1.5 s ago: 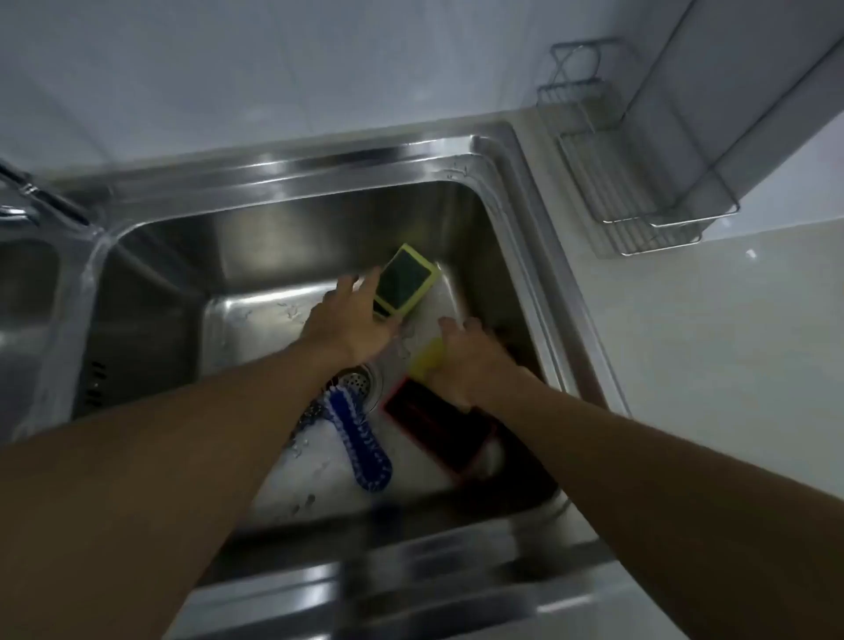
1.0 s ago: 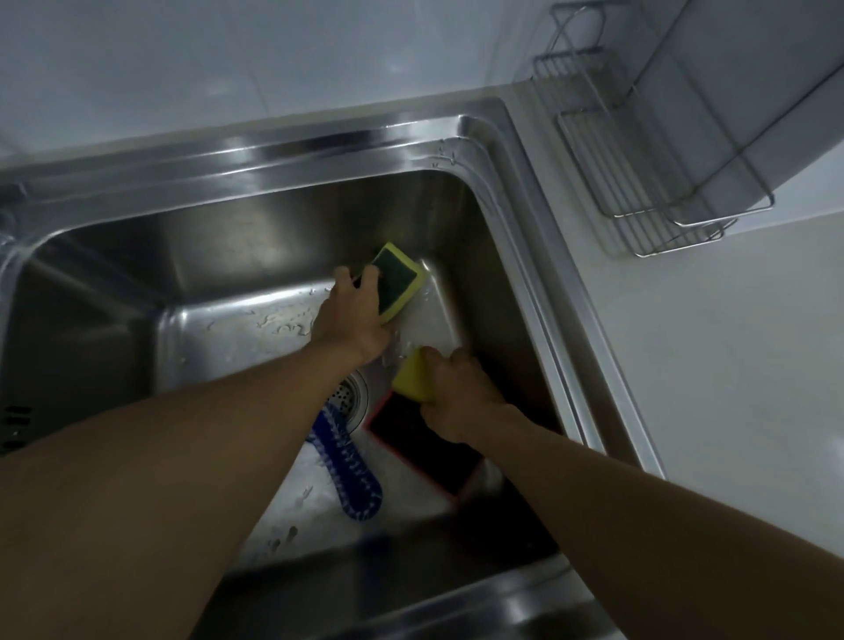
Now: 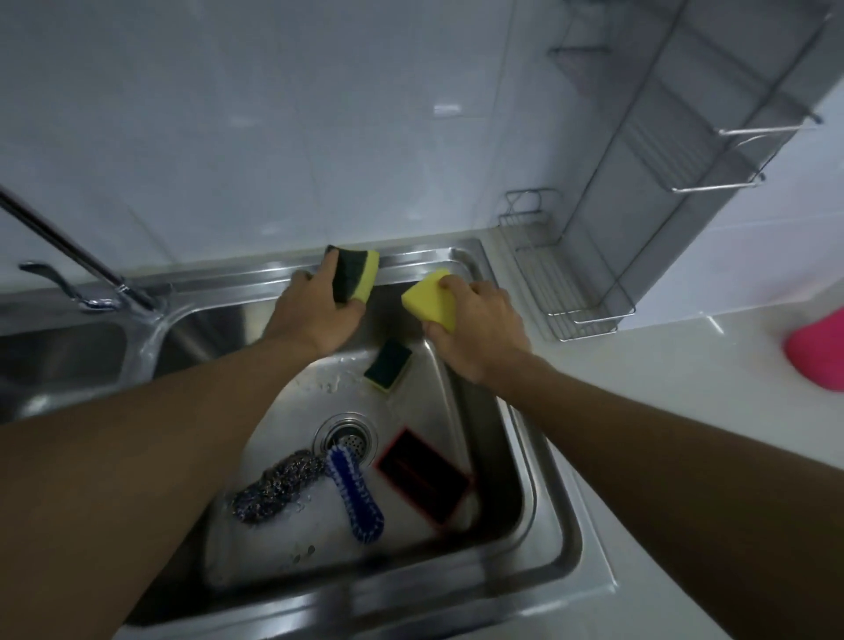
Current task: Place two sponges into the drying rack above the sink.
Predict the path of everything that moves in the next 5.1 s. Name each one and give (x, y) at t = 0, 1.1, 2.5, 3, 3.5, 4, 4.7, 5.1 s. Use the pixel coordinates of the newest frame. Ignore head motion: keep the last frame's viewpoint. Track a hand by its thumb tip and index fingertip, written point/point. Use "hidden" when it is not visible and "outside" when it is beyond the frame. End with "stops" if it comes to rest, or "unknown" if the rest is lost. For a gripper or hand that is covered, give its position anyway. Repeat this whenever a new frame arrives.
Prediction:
yellow and green sponge: (352, 276) (401, 111) outside outside (604, 12) outside (634, 23) (634, 23)
yellow and green sponge: (431, 300) outside (621, 68) stops
left hand: (361, 299)/(335, 244) (420, 109)/(388, 74) outside (695, 35)/(623, 4) (674, 56)/(607, 23) (577, 70)/(525, 46) (413, 265)/(383, 233) (418, 344)/(391, 310)
right hand: (427, 325)/(444, 280) outside outside outside outside/(639, 29) outside (481, 199)/(492, 156) (469, 326)/(479, 286)

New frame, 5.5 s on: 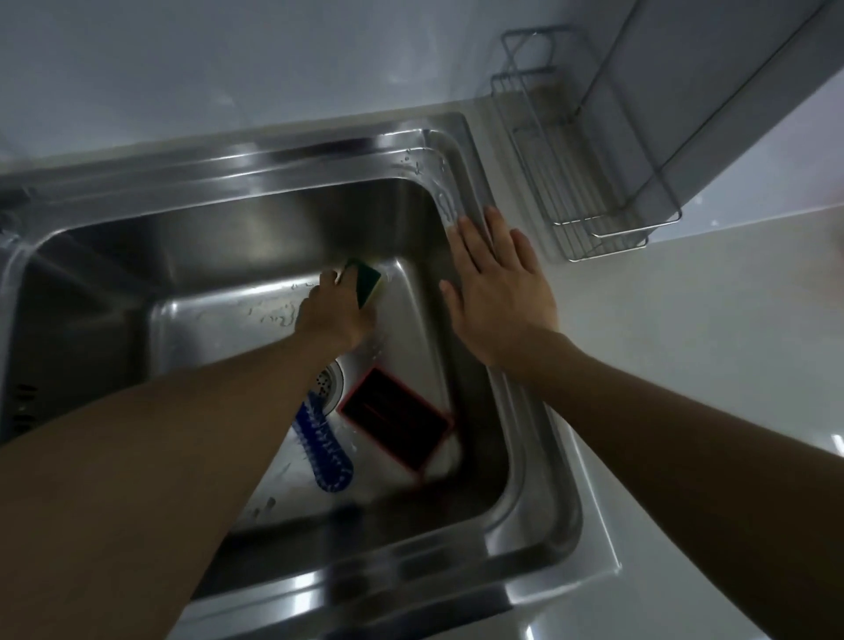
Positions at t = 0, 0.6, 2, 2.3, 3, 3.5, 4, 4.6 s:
yellow and green sponge: (363, 284) (367, 292) (332, 166) outside outside outside outside outside
left hand: (375, 312)/(353, 267) (373, 331)/(360, 277) (344, 160)/(308, 136) outside outside outside outside outside
right hand: (444, 275)/(460, 218) (445, 275)/(460, 221) (448, 165)/(473, 83) outside outside outside outside outside

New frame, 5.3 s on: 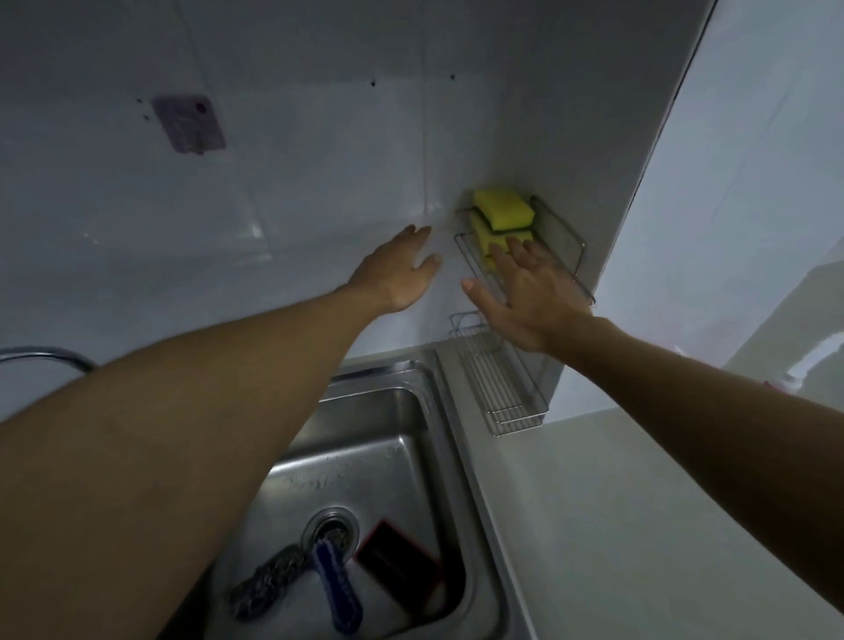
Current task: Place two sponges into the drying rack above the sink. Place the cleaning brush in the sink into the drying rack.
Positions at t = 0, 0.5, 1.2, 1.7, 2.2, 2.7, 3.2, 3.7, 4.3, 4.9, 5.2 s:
red and black scrub brush: (400, 566) (400, 566) (400, 566) (380, 567) (382, 564) (382, 526) (414, 396) (491, 264) (518, 275) (513, 285) (512, 290)
steel wool ball: (268, 582) (268, 582) (276, 579) (282, 577) (281, 581) (254, 616) stops
left hand: (438, 254)/(423, 227) (329, 377)/(321, 349) (325, 532)/(312, 499) (291, 598)/(281, 556) (310, 589)/(292, 551) (338, 528)/(329, 495) (359, 402)/(353, 369) (413, 284)/(408, 251) (490, 213)/(491, 196) (484, 234)/(464, 206) (476, 240)/(465, 215)
right hand: (467, 278)/(493, 238) (380, 366)/(402, 321) (378, 516)/(394, 483) (381, 565)/(393, 533) (391, 567)/(400, 556) (388, 522)/(398, 512) (427, 382)/(436, 373) (515, 238)/(522, 242) (530, 250)/(537, 247) (526, 266)/(534, 255) (524, 271)/(526, 240)

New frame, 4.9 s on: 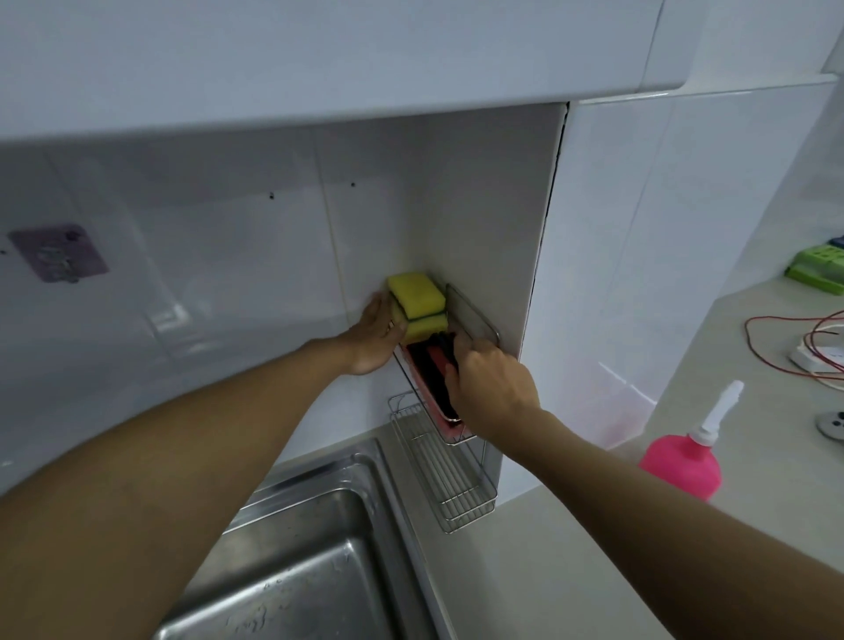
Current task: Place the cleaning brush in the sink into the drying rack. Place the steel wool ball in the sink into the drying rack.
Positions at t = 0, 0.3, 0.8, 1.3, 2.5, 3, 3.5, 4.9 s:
blue cleaning brush: outside outside outside outside outside outside outside (379, 477)
steel wool ball: outside outside outside outside outside outside outside (278, 608)
left hand: (407, 324)/(386, 295) (400, 330)/(387, 303) (396, 330)/(385, 304) (396, 330)/(385, 304) (246, 550)/(238, 515) outside outside (321, 549)/(306, 533)
right hand: (449, 358)/(457, 344) (448, 363)/(447, 329) (440, 364)/(436, 339) (445, 364)/(439, 349) (316, 516)/(329, 471) outside outside (384, 491)/(404, 468)

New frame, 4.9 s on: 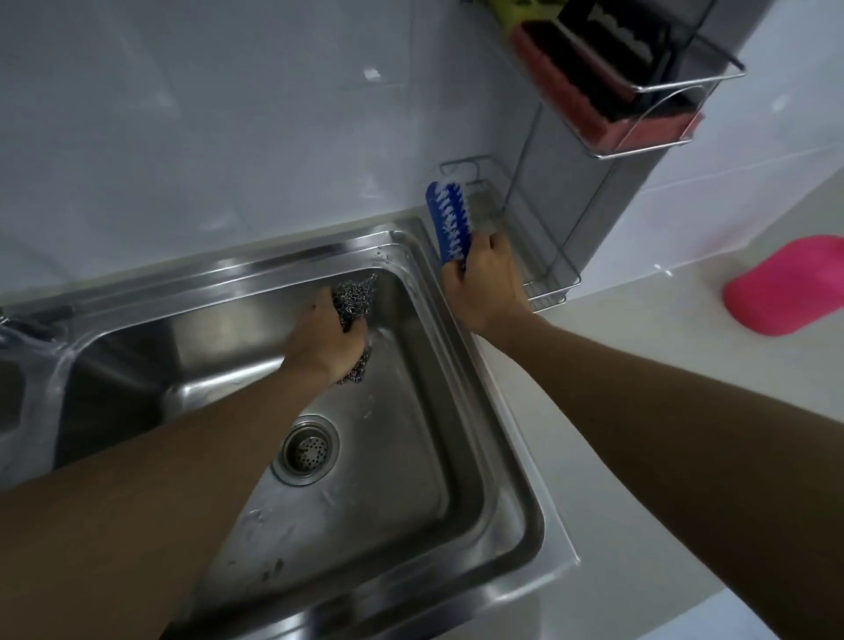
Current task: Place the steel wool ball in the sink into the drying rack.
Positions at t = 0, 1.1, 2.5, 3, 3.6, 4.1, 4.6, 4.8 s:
blue cleaning brush: (450, 230) (497, 200) (534, 156) stops
steel wool ball: (352, 325) (401, 272) (604, 213) (598, 242) (596, 230) (581, 235) (603, 226) (604, 227)
left hand: (362, 317)/(342, 301) (386, 288)/(370, 279) (509, 254)/(545, 231) (526, 276)/(563, 261) (531, 266)/(548, 251) (504, 272)/(518, 243) (529, 277)/(520, 251) (527, 286)/(525, 254)
right hand: (446, 258)/(469, 238) (497, 223)/(504, 210) (545, 360)/(590, 325) stops

